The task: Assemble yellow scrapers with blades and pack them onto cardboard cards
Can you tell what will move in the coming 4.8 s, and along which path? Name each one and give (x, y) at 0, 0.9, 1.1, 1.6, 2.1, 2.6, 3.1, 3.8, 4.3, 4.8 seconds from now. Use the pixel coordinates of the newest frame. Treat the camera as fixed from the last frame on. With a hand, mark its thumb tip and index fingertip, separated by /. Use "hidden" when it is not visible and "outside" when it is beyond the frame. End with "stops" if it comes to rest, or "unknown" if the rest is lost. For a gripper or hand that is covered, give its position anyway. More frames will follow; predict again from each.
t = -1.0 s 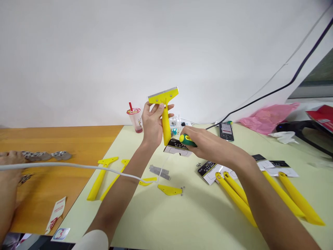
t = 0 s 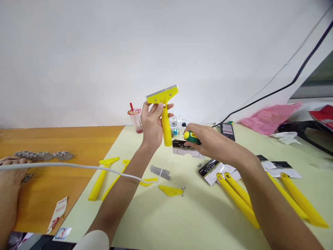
assembled yellow scraper: (165, 115) (164, 115) (165, 114) (165, 115) (164, 115) (162, 114) (154, 112) (169, 117) (174, 124) (179, 122)
black and white cardboard card: (186, 148) (184, 145) (185, 143) (186, 142) (179, 139) (179, 146) (181, 150) (181, 141) (183, 138) (178, 133)
green and yellow screwdriver: (191, 138) (193, 137) (193, 138) (194, 139) (193, 138) (193, 140) (189, 145) (197, 136) (203, 140) (199, 138)
left hand: (166, 100)/(158, 101) (166, 101)/(157, 102) (166, 101)/(158, 101) (167, 101)/(157, 102) (166, 101)/(157, 101) (159, 98)/(151, 102) (148, 95)/(141, 98) (168, 104)/(159, 105) (172, 110)/(166, 111) (183, 111)/(177, 101)
right hand: (190, 141)/(191, 141) (195, 141)/(188, 139) (198, 142)/(184, 138) (203, 142)/(178, 136) (202, 140)/(185, 140) (198, 143)/(183, 142) (198, 148)/(188, 149) (205, 139)/(189, 135) (202, 133)/(195, 138) (204, 130)/(192, 136)

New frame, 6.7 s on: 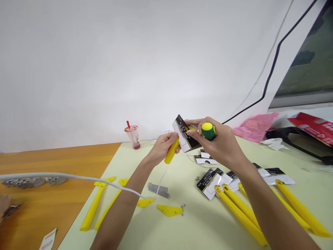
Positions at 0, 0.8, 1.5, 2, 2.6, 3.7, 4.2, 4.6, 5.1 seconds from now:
assembled yellow scraper: (175, 145) (174, 148) (176, 157) (183, 149) (188, 149) (220, 218) (237, 198) (249, 204) (267, 214)
black and white cardboard card: (186, 134) (180, 131) (185, 141) (192, 134) (197, 135) (200, 189) (222, 182) (230, 182) (235, 182)
green and yellow screwdriver: (209, 131) (208, 133) (208, 134) (215, 128) (219, 129) (211, 194) (245, 208) (245, 200) (177, 198)
left hand: (179, 132)/(179, 143) (178, 141)/(183, 149) (185, 151)/(194, 169) (182, 135)/(188, 144) (198, 148)/(198, 149) (102, 123)/(113, 124) unknown
right hand: (188, 131)/(189, 127) (192, 132)/(195, 133) (190, 139)/(198, 143) (195, 131)/(200, 131) (197, 134)/(211, 135) (209, 193)/(203, 192) (244, 209)/(234, 199) (234, 196)/(236, 194) (168, 213)/(175, 198)

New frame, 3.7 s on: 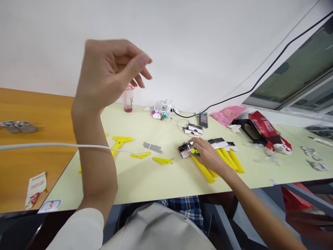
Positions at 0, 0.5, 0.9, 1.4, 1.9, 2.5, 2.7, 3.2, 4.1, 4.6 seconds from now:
assembled yellow scraper: (199, 164) (209, 155) (214, 158) (221, 161) stops
black and white cardboard card: (186, 149) (199, 146) (206, 146) stops
green and yellow screwdriver: (195, 151) (210, 161) (214, 155) (169, 154) (169, 153) (199, 142) (191, 142) stops
yellow scraper body: (117, 147) (117, 147) (117, 147) (116, 149) (131, 127) (197, 131) (193, 132) (191, 132) (189, 132) (189, 133)
yellow clamp plate: (162, 160) (162, 160) (162, 160) (162, 160) (162, 160) (162, 160) (162, 160) (165, 161) (155, 144) (155, 141)
right hand: (193, 151)/(189, 150) (210, 161)/(205, 156) (209, 153)/(209, 152) (162, 162)/(167, 154) (164, 155)/(167, 152) (192, 138)/(192, 130) (185, 139)/(185, 130) (185, 137)/(185, 131) (184, 137)/(184, 133) (183, 138)/(184, 133)

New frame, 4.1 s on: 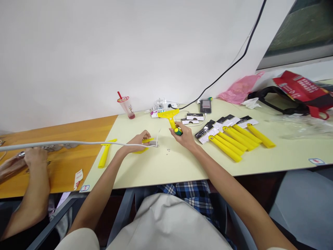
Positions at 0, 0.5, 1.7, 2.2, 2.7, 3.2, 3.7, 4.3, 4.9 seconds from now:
green and yellow screwdriver: (178, 131) (178, 131) (178, 133) (180, 129) (185, 126) (186, 126) stops
yellow scraper body: (172, 124) (172, 125) (172, 129) (177, 138) (181, 136) stops
yellow clamp plate: (148, 140) (149, 138) (163, 109) (169, 114) (173, 114) (173, 114) (173, 114) (173, 114) (171, 110)
steel scraper blade: (151, 143) (151, 141) (169, 112) (174, 117) (179, 121) stops
left hand: (151, 144)/(150, 139) (154, 144)/(149, 143) (171, 111)/(168, 115) (178, 116)/(168, 121) (181, 116)/(172, 122) (182, 119)/(177, 121) (181, 120)/(177, 120) (181, 119)/(177, 120) (178, 109)/(178, 114)
right hand: (170, 129)/(173, 125) (170, 130)/(172, 125) (167, 132)/(171, 130) (170, 127)/(172, 130) (174, 123)/(176, 129) (175, 121)/(178, 130) (175, 121)/(178, 127) (176, 120)/(178, 126) (178, 120)/(180, 127)

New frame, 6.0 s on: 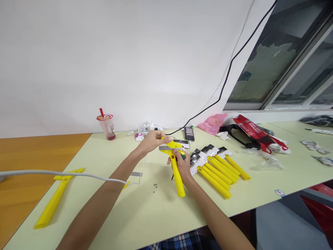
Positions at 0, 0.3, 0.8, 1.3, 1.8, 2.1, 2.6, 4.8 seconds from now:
green and yellow screwdriver: (183, 156) (185, 155) (183, 155) (179, 158) (178, 157) (178, 158) (178, 158) (175, 120)
yellow scraper body: (176, 170) (177, 169) (176, 168) (172, 169) (174, 172) (174, 173) (175, 172) (165, 129)
yellow clamp plate: (172, 144) (176, 146) (175, 147) (170, 147) (169, 151) (166, 153) (168, 154) (165, 110)
steel scraper blade: (168, 148) hidden hidden hidden hidden (165, 150) (167, 150) (165, 105)
left hand: (174, 140)/(165, 142) (176, 143)/(167, 145) (175, 147)/(173, 145) (172, 146)/(170, 145) (167, 151)/(168, 150) (166, 151)/(163, 154) (167, 148)/(164, 151) unknown
right hand: (173, 149)/(173, 155) (176, 149)/(177, 153) (174, 148)/(173, 152) (170, 150)/(170, 155) (166, 153)/(168, 159) (166, 154)/(168, 162) (167, 155)/(169, 161) (163, 112)/(161, 121)

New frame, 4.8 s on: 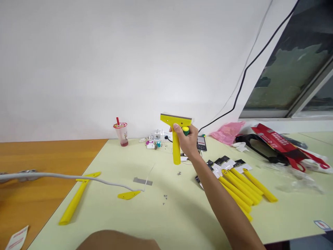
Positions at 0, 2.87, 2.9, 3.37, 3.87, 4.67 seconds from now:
green and yellow screwdriver: (186, 131) (182, 175) (182, 176) (184, 184) (191, 186) (193, 185)
yellow scraper body: (176, 139) (185, 192) (184, 192) (187, 201) (194, 205) (195, 202)
yellow clamp plate: (176, 121) (171, 177) (171, 177) (173, 186) (180, 186) (181, 185)
right hand: (174, 123)/(172, 131) (170, 177)/(175, 184) (171, 178)/(175, 186) (174, 187)/(176, 196) (180, 187)/(183, 193) (181, 186)/(185, 192)

